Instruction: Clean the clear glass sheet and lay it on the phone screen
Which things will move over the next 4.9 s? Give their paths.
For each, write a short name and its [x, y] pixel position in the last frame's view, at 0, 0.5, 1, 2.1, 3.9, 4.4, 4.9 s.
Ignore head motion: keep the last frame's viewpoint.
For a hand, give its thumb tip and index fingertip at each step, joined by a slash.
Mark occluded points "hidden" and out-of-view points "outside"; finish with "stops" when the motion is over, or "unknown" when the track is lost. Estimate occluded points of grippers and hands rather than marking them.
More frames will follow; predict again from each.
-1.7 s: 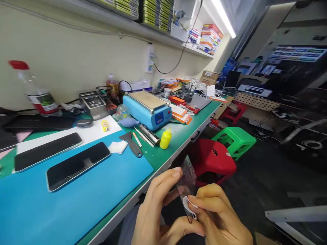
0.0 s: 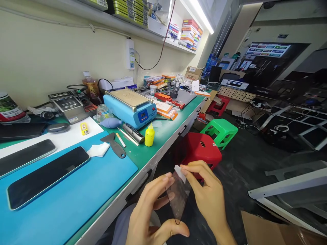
clear glass sheet: [178, 195] [176, 196] [174, 190] hidden [29, 217] stops
small white cleaning wipe: [180, 174] [178, 173] [176, 204] [159, 173] [120, 153] stops
yellow squeeze bottle: [149, 136] [149, 136] [149, 136] [149, 136] hidden hidden [127, 166]
left hand: [187, 221]/[169, 179] [177, 221]/[159, 175] [179, 210]/[163, 171] unknown
right hand: [183, 171]/[181, 173] [184, 173]/[179, 173] [182, 203]/[175, 209] [162, 168]/[164, 161] unknown

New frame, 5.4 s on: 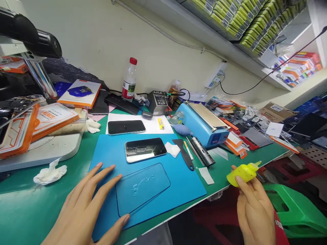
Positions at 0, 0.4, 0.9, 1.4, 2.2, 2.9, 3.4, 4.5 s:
clear glass sheet: [143, 189] [144, 189] [145, 186] [143, 185] [141, 183] stops
small white cleaning wipe: [206, 176] [206, 176] [205, 171] [154, 171] [141, 176] [143, 166] [123, 182] [123, 171]
yellow squeeze bottle: [243, 174] [231, 166] stops
left hand: [121, 203]/[122, 177] [122, 204]/[123, 176] [121, 206]/[124, 172] [123, 205]/[126, 169] [122, 201]/[124, 169] [121, 201]/[124, 168] stops
right hand: [235, 172]/[238, 165] [225, 172]/[243, 166] [207, 180]/[203, 174] [159, 181]/[156, 177] [148, 185]/[143, 182] [147, 178]/[143, 176] [136, 184]/[130, 183] [127, 178]/[121, 181]

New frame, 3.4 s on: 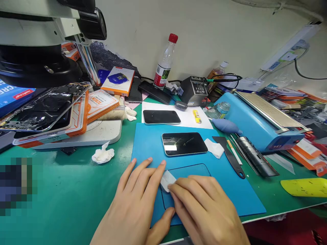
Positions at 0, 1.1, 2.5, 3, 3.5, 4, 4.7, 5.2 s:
small white cleaning wipe: [168, 180] [169, 169] [180, 190] [165, 198] [175, 186] [173, 196] [195, 200] [207, 184]
left hand: [162, 199]/[167, 165] [162, 196]/[167, 163] [169, 207]/[165, 163] [170, 206]/[166, 164] [170, 207]/[166, 165] [164, 200]/[167, 165] [160, 199]/[165, 165] [164, 200]/[168, 166]
right hand: [184, 186]/[174, 183] [175, 178]/[166, 179] [188, 201]/[178, 201] [185, 209]/[177, 208] [180, 194]/[173, 194] [194, 202]/[186, 200] [213, 208]/[202, 204] [220, 199]/[212, 195]

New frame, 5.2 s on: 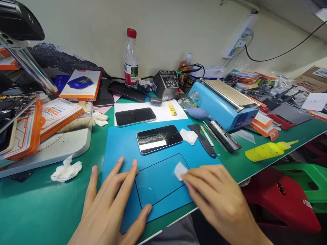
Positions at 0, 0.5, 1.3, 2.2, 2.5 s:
small white cleaning wipe: [180, 171] [181, 162] [171, 156] [147, 167] [147, 163]
right hand: [191, 181]/[183, 179] [184, 170]/[178, 169] [178, 160]/[173, 159] [161, 173]/[155, 172] [159, 173]/[154, 171]

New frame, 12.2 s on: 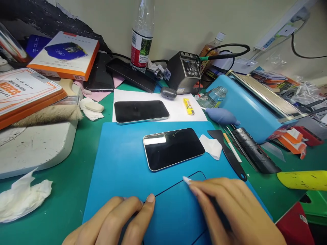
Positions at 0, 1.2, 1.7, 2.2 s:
small white cleaning wipe: hidden [146, 199] [163, 232] [156, 210]

